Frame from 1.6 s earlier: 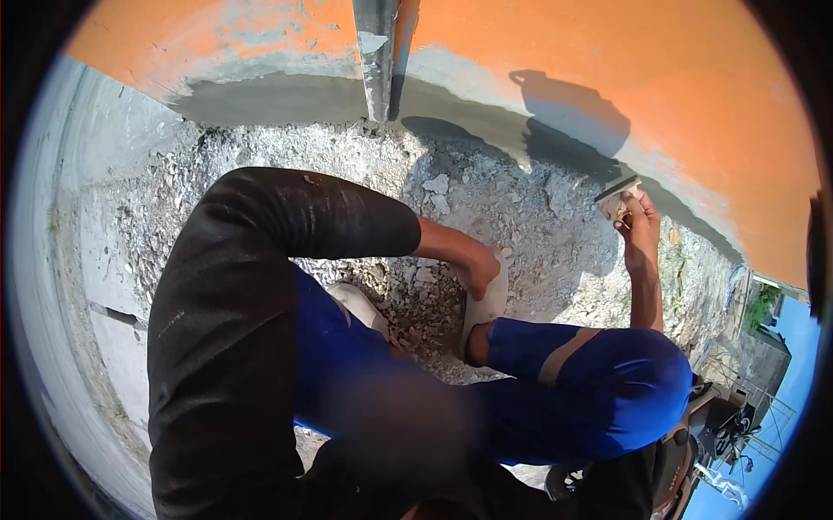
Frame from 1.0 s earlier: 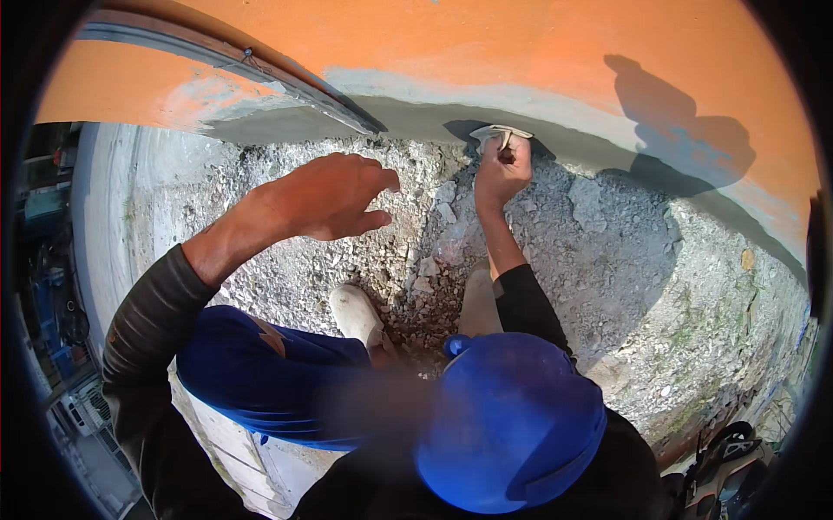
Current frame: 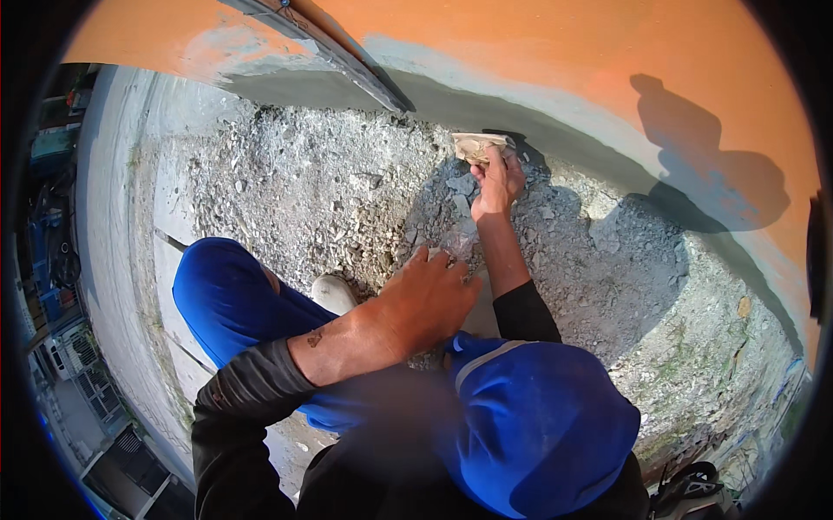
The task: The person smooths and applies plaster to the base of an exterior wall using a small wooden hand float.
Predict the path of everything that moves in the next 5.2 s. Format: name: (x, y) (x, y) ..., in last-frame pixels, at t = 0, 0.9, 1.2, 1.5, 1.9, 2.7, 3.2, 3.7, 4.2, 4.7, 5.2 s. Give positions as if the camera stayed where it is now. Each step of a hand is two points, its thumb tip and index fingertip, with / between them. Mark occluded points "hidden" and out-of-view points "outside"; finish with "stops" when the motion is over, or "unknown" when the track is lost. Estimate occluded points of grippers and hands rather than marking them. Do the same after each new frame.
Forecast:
small wooden hand float: (479, 146) (533, 149) (526, 140) (582, 151) (567, 147) (526, 136) (491, 150) (574, 159) (592, 163) (576, 141) (545, 136)
left hand: (458, 306)/(463, 279) (468, 308)/(479, 281) (461, 311)/(478, 279) (462, 310)/(478, 275) (461, 308)/(479, 268) (478, 290)/(487, 263) (483, 273)/(487, 238) (478, 282)/(483, 247) (475, 277)/(479, 242) (476, 280)/(482, 247) (473, 287)/(487, 244)
right hand: (488, 140)/(488, 141) (543, 148)/(543, 151) (535, 141)/(537, 144) (579, 147)/(579, 151) (565, 149)/(570, 154) (539, 144)/(543, 139) (500, 152)/(502, 151) (575, 158)/(572, 158) (591, 156)/(589, 156) (575, 136)/(573, 143) (548, 141)/(553, 145)

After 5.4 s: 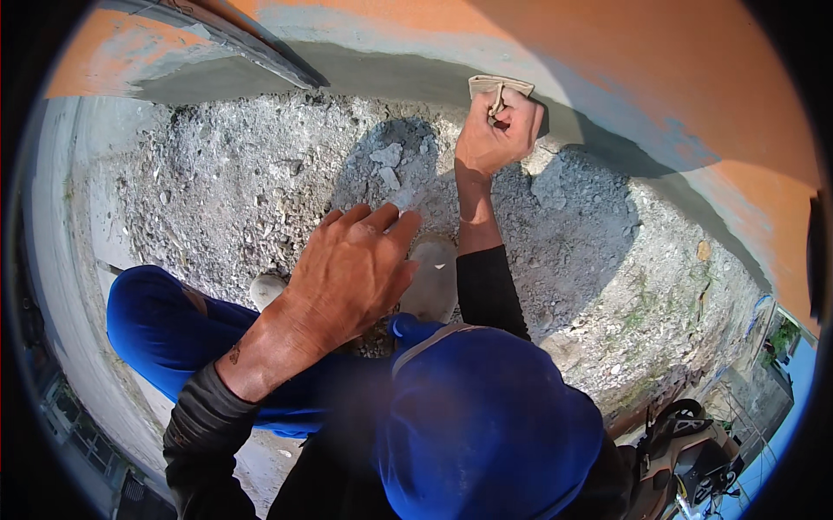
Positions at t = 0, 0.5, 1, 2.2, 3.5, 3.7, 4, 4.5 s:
small wooden hand float: (501, 90) (497, 98) (549, 111) (480, 93) (506, 96) (468, 92) (484, 97) (512, 96)
left hand: (409, 266)/(419, 217) (399, 271)/(414, 226) (400, 277)/(416, 227) (412, 265)/(416, 222) (411, 275)/(421, 226) (403, 277)/(414, 227) (398, 276)/(409, 228) (384, 297)/(396, 251)
right hand: (489, 97)/(497, 97) (497, 104)/(505, 101) (534, 116)/(546, 116) (499, 100)/(503, 104) (490, 97)/(497, 99) (471, 98)/(476, 97) (484, 98)/(490, 101) (516, 104)/(525, 105)

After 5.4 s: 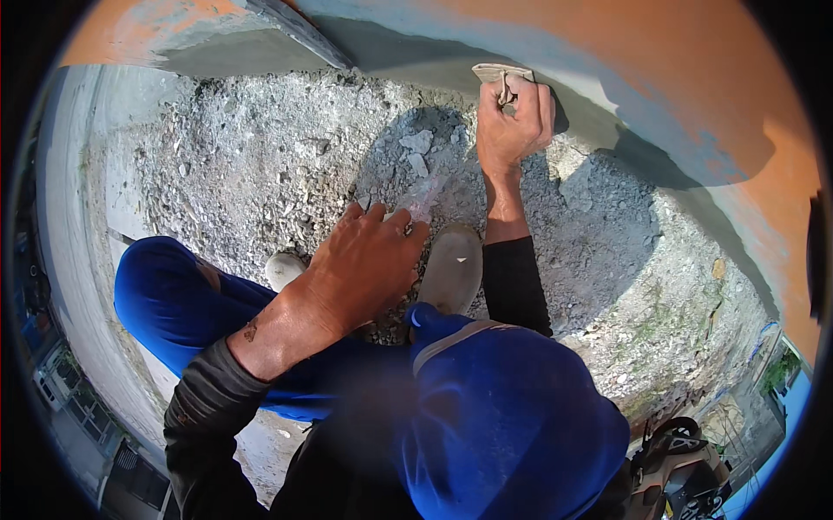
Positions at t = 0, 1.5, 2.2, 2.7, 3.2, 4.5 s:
small wooden hand float: (502, 77) (564, 107) (570, 112) (581, 120) (582, 118) (578, 112)
right hand: (506, 85)/(514, 84) (565, 112)/(572, 115) (559, 109)/(564, 114) (576, 118)/(582, 123) (577, 119)/(586, 127) (567, 112)/(577, 122)

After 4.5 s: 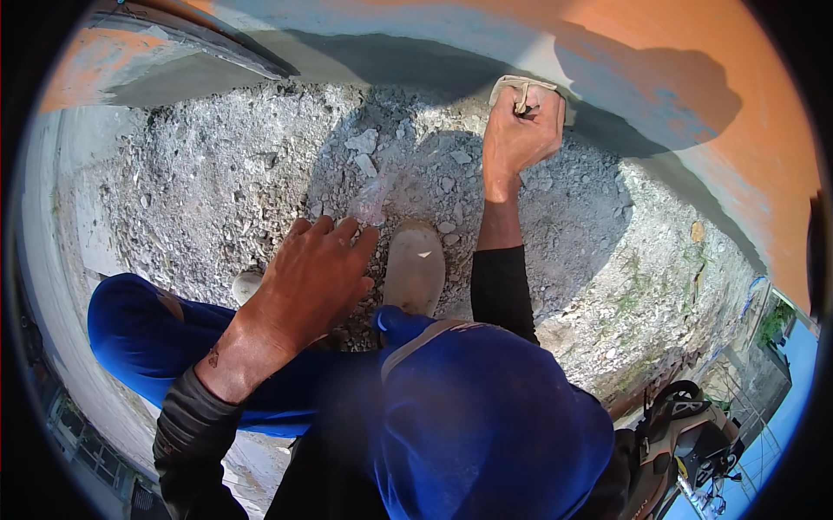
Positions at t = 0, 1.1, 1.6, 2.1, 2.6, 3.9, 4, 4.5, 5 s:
small wooden hand float: (525, 90) (547, 97) (523, 88) (525, 89) (527, 87) (506, 91) (530, 97) (348, 178) (361, 189)
left hand: (361, 283)/(367, 236) (355, 279)/(368, 231) (357, 276)/(365, 231) (361, 280)/(366, 233) (363, 280)/(368, 233) (358, 282)/(365, 233) (359, 277)/(370, 225) (344, 189)/(341, 173) (350, 197)/(348, 180)
right hand: (513, 92)/(524, 101) (532, 98)/(543, 108) (511, 94)/(524, 101) (514, 94)/(524, 101) (512, 94)/(524, 102) (515, 96)/(525, 105) (509, 98)/(519, 105) (436, 121)/(434, 143) (516, 83)/(510, 125)

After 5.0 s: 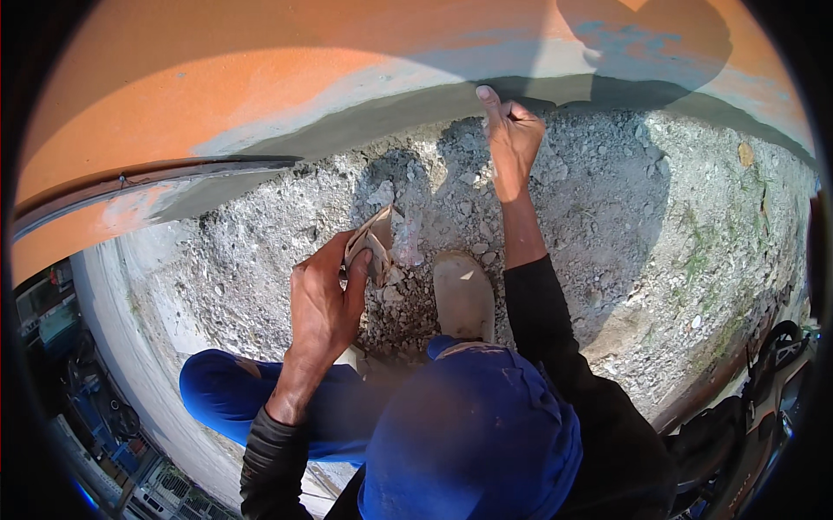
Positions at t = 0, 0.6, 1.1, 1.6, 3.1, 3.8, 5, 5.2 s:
small wooden hand float: (371, 243) (385, 253) (366, 207) (375, 165) (245, 158) (246, 153) (251, 151) (257, 167)
left hand: (362, 253)/(359, 239) (374, 261)/(374, 243) (354, 218)/(348, 215) (352, 194)/(346, 182) (247, 152)/(243, 162) (247, 149)/(243, 161) (250, 147)/(248, 158) (255, 152)/(253, 162)
right hand: (481, 88)/(499, 129) (552, 84)/(555, 120) (361, 216)/(371, 207) (385, 159)/(382, 150) (444, 194)/(433, 178) (449, 184)/(428, 169) (455, 180)/(443, 165) (457, 183)/(446, 167)

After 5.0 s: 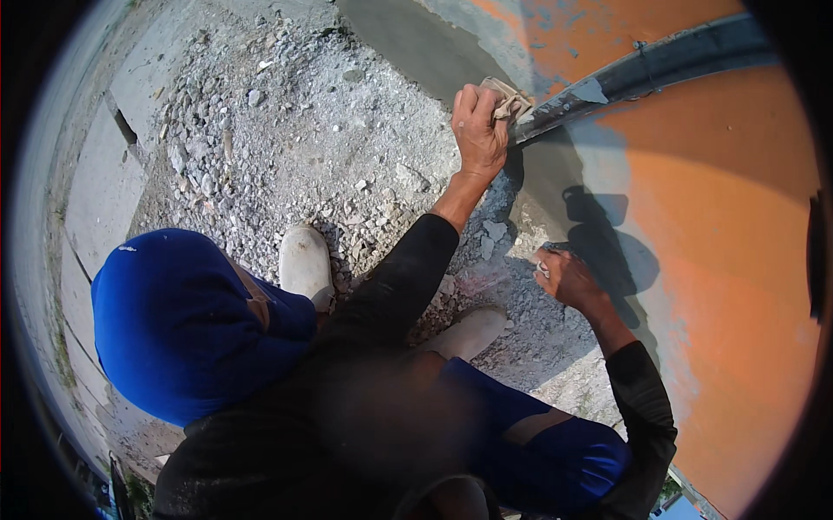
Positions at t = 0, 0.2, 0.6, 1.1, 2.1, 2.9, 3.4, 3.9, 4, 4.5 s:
small wooden hand float: (508, 100) (486, 107) (504, 98) (486, 107) (510, 93) (499, 99) (483, 98) (512, 92) (498, 104) (510, 91)
right hand: (538, 273)/(539, 257) (536, 275)/(538, 259) (539, 275)/(541, 259) (538, 276)/(539, 260) (550, 278)/(554, 268) (547, 279)/(551, 267) stops

